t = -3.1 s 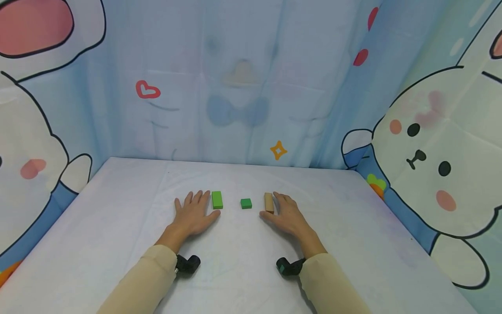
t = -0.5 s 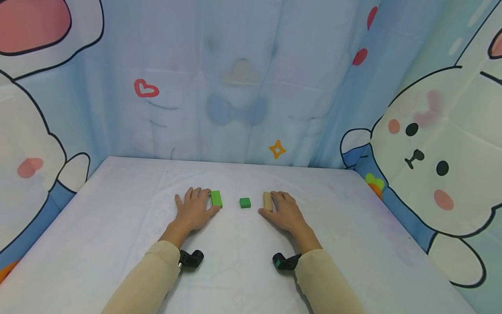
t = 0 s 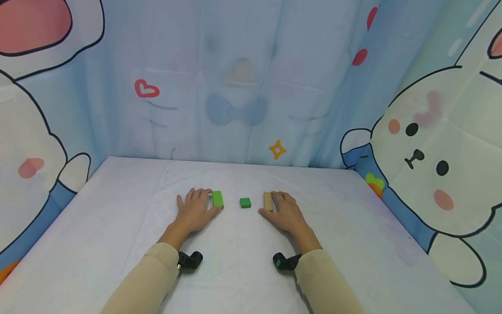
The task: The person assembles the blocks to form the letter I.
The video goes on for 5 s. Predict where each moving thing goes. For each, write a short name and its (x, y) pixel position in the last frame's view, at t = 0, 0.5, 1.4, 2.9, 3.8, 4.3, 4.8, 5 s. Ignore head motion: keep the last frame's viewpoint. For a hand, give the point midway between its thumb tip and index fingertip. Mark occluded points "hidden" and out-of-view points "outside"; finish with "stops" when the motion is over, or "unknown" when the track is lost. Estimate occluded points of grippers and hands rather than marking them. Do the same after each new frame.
light green rectangular block: (218, 200) (220, 200) (224, 205) (231, 217) (234, 227) (236, 232) (237, 237) (238, 243)
left hand: (230, 197) (233, 198) (237, 203) (244, 214) (247, 223) (249, 228) (250, 234) (251, 238)

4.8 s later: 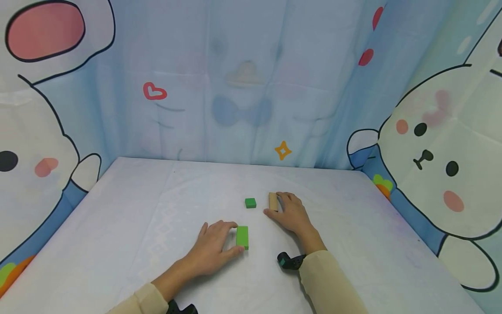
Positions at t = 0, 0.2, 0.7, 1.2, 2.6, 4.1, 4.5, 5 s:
light green rectangular block: (242, 237) (243, 243) (243, 247) stops
left hand: (255, 234) (256, 238) (256, 243) stops

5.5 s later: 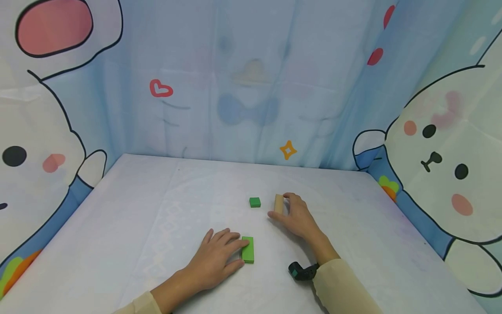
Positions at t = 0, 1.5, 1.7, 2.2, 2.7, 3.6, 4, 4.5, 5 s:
natural wood rectangular block: (278, 204) (270, 210) (267, 212) (265, 214) (262, 216) (253, 219) stops
right hand: (291, 202) (282, 208) (280, 209) (277, 210) (273, 212) (265, 216) (264, 217) (264, 218) (267, 214)

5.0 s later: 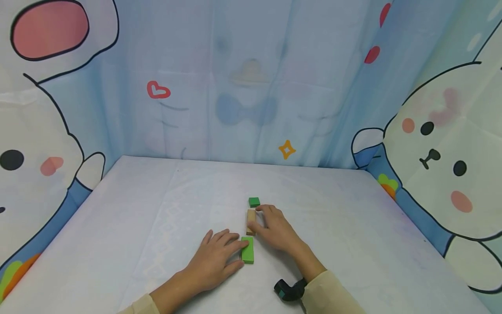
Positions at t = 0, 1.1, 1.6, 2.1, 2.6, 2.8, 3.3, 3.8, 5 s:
right hand: (267, 214) (264, 218) (263, 218) (263, 219) (264, 217) (264, 217) (265, 217) (266, 216) (278, 202)

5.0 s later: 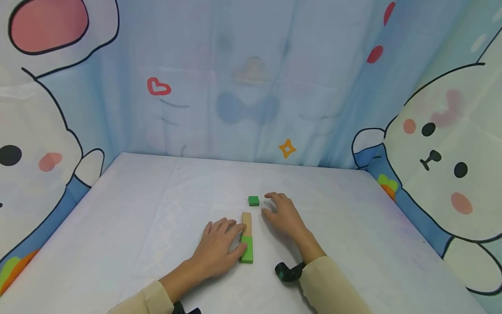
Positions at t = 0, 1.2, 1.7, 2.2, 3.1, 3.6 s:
right hand: (278, 201) (274, 197) (271, 199) (270, 198) (264, 200) (264, 202)

